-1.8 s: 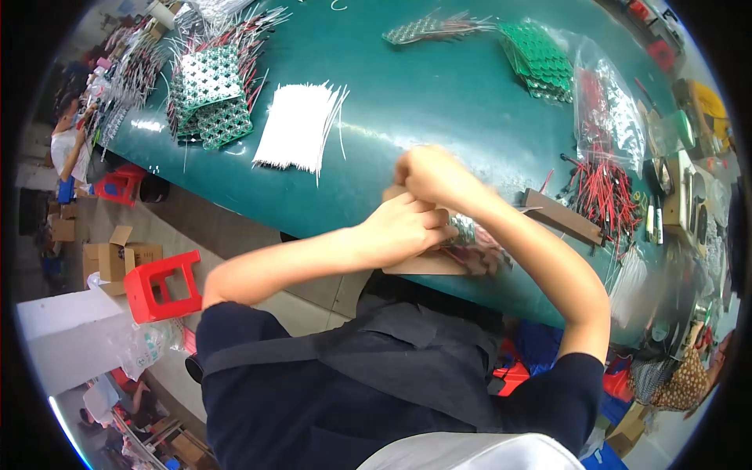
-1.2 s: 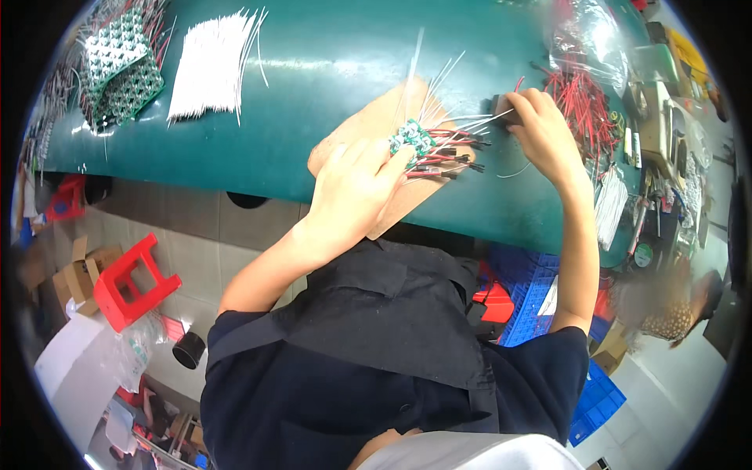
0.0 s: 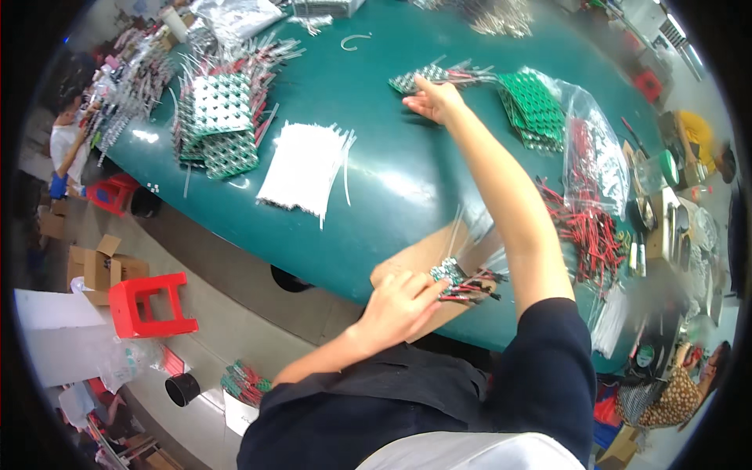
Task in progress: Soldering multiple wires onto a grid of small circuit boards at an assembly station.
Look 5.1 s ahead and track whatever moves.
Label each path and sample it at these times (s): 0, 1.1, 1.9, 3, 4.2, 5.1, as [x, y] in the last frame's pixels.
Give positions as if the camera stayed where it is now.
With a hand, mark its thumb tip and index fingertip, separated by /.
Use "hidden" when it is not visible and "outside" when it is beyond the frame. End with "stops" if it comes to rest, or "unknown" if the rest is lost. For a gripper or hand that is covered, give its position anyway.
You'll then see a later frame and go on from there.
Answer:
narrow green circuit board strip with wires: [442, 277] [428, 286] stops
wide green circuit board panel with wires: [423, 79] [482, 284] [473, 274] [484, 272] [485, 268] [481, 196]
left hand: [434, 305]/[447, 283] [418, 279]/[440, 282] [402, 273]/[428, 280] [414, 280]/[437, 280] [400, 279]/[430, 275] [400, 268]/[407, 254]
right hand: [414, 77]/[415, 88] [549, 296]/[526, 293] [532, 303]/[515, 302] [541, 295]/[522, 297] [541, 291]/[522, 292] [511, 214]/[507, 210]

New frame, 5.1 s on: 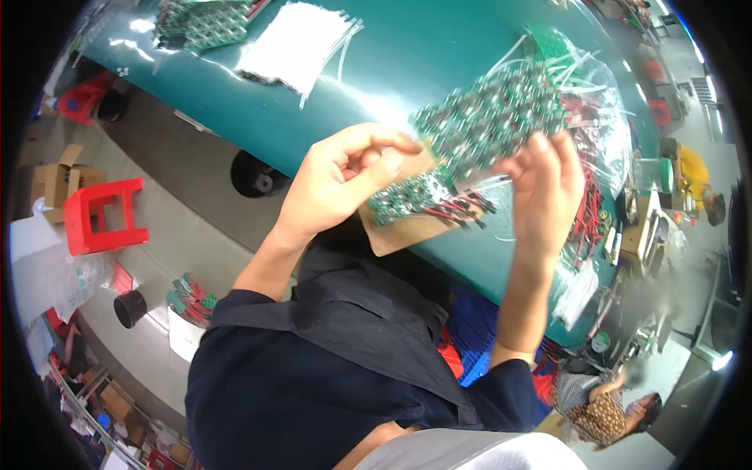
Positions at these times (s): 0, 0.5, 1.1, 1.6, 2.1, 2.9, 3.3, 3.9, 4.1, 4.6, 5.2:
wide green circuit board panel with wires: [491, 120] outside outside outside hidden hidden hidden hidden hidden hidden hidden
gray and red soldering iron: hidden hidden [597, 312] [591, 341] [604, 361] [462, 266] [474, 270] [482, 265] [480, 257] [495, 253] [498, 252]
thin solder wire: hidden hidden hidden hidden [346, 178] [368, 223] [372, 219] [392, 209] [405, 214] [422, 209] [429, 203]
left hand: [402, 157]/[408, 148] [242, 137]/[240, 149] [272, 111]/[287, 104] [278, 109]/[290, 103] [353, 181]/[348, 176] [364, 223]/[365, 219] [369, 221]/[372, 215] [386, 214]/[395, 205] [395, 214]/[403, 207] [413, 213]/[416, 206] [422, 204]/[426, 196]
right hand: [537, 135]/[530, 132] [581, 140]/[563, 118] [599, 329]/[600, 319] [600, 337]/[600, 334] [614, 346]/[618, 332] [453, 263]/[468, 254] [472, 270]/[480, 258] [476, 263]/[487, 254] [477, 256]/[490, 248] [493, 253]/[506, 245] [496, 250]/[508, 242]

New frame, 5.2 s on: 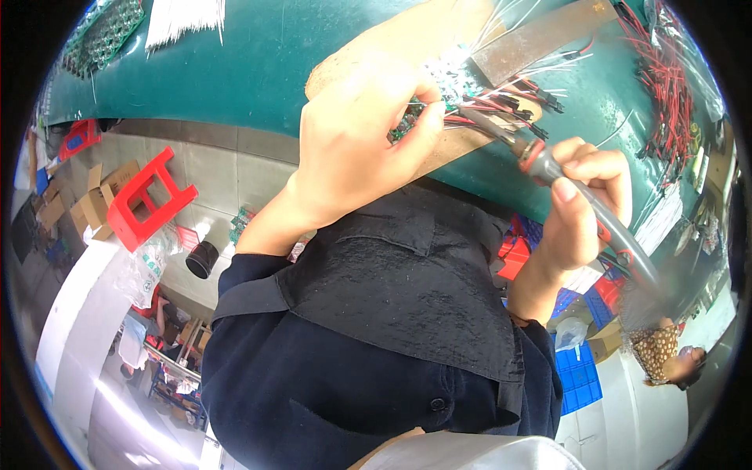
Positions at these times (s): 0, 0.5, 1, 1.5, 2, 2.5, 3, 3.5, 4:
gray and red soldering iron: [562, 184] [577, 177] [592, 190] [527, 190] [510, 223] [486, 222] [449, 228] [430, 242] [419, 264]
thin solder wire: [439, 103] [455, 96] [437, 58] [449, 73] [431, 86] [399, 77] [413, 112] [375, 118] [349, 132]
left hand: [430, 106]/[432, 95] [446, 99]/[449, 89] [425, 75]/[429, 53] [438, 78]/[440, 67] [421, 85]/[420, 77] [406, 91]/[400, 84] [398, 114]/[400, 103] [374, 126]/[373, 116] [353, 136]/[347, 129]
right hand: [559, 182]/[578, 168] [576, 181]/[591, 166] [581, 190]/[604, 179] [511, 169]/[541, 185] [497, 206]/[531, 213] [466, 208]/[497, 215] [438, 213]/[465, 222] [423, 232]/[447, 240] [411, 256]/[438, 268]

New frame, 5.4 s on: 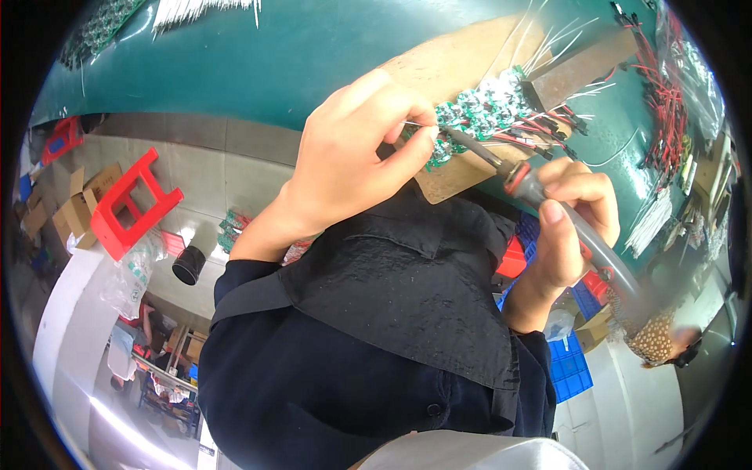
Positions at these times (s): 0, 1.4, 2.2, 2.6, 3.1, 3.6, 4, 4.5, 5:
gray and red soldering iron: [546, 206] [528, 215] [563, 189] [609, 197] [576, 179] [581, 170] [597, 169] [603, 188] [591, 195]
thin solder wire: [423, 126] [396, 140] [445, 118] [441, 107] [435, 92] [465, 102] [488, 91] [465, 86] [455, 72]
left hand: [421, 128]/[421, 121] [395, 147]/[395, 139] [444, 121]/[445, 114] [428, 238]/[387, 218] [434, 102]/[433, 88] [458, 105]/[468, 97] [482, 94]/[493, 83] [464, 92]/[465, 84] [459, 85]/[459, 73]
right hand: [547, 206]/[560, 191] [524, 214]/[541, 204] [561, 189]/[574, 179] [613, 199]/[617, 183] [572, 180]/[584, 168] [578, 171]/[589, 159] [592, 170]/[606, 161] [599, 189]/[609, 182] [591, 193]/[606, 193]

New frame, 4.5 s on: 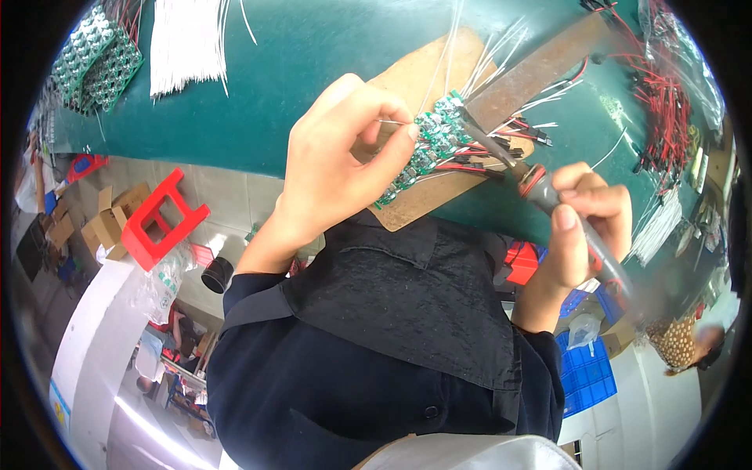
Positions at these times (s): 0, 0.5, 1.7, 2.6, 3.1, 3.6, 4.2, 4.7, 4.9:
narrow green circuit board strip with wires: [428, 143] [428, 143] [428, 143] [428, 143] [428, 143] [428, 143] [428, 143] [428, 143] [445, 129]
brown metal bar: [536, 73] [536, 73] [536, 73] [536, 73] [536, 73] [536, 73] [536, 73] [536, 73] [562, 63]
gray and red soldering iron: [557, 209] [542, 217] [470, 241] [429, 266] [413, 273] [399, 289] [413, 286] [598, 148] [533, 107]
thin solder wire: [402, 122] [389, 112] [404, 119] [379, 127] [369, 153] [341, 166] [313, 145] [274, 170] [256, 182]
left hand: [404, 127]/[399, 121] [396, 122]/[391, 113] [402, 124]/[400, 115] [374, 133]/[374, 124] [366, 156]/[365, 149] [346, 170]/[340, 164] [326, 147]/[317, 137] [113, 386]/[108, 364] [409, 189]/[421, 167]
right hand: [551, 210]/[566, 201] [540, 216]/[562, 213] [450, 223]/[473, 227] [425, 242]/[440, 253] [404, 251]/[418, 256] [390, 279]/[409, 288] [401, 273]/[422, 287] [549, 129]/[566, 130] [517, 125]/[517, 114]

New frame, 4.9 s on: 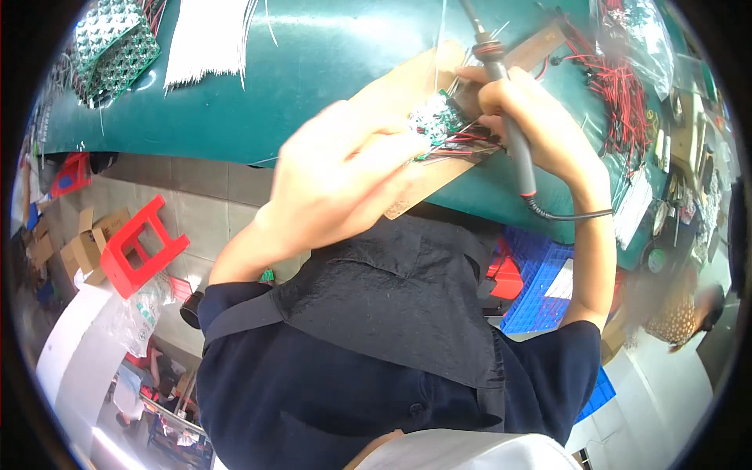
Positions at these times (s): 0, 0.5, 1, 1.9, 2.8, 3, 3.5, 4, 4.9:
narrow green circuit board strip with wires: [430, 125] [409, 124] [102, 26] hidden outside outside hidden hidden hidden
brown metal bar: [523, 61] [469, 29] [498, 29] [498, 29] [498, 29] [498, 29] [498, 29] [498, 29] outside
gray and red soldering iron: [503, 100] [526, 85] [640, 248] [653, 253] hidden hidden hidden hidden hidden
left hand: [404, 170]/[416, 143] [395, 163]/[398, 129] [81, 118]/[67, 99] [126, 149]/[125, 140] outside outside unknown
right hand: [491, 118]/[490, 106] [503, 62]/[495, 48] [643, 218]/[645, 224] [647, 262]/[653, 259] [668, 233]/[671, 226] [675, 260]/[681, 251] [620, 171]/[615, 161] [513, 97]/[501, 91] outside

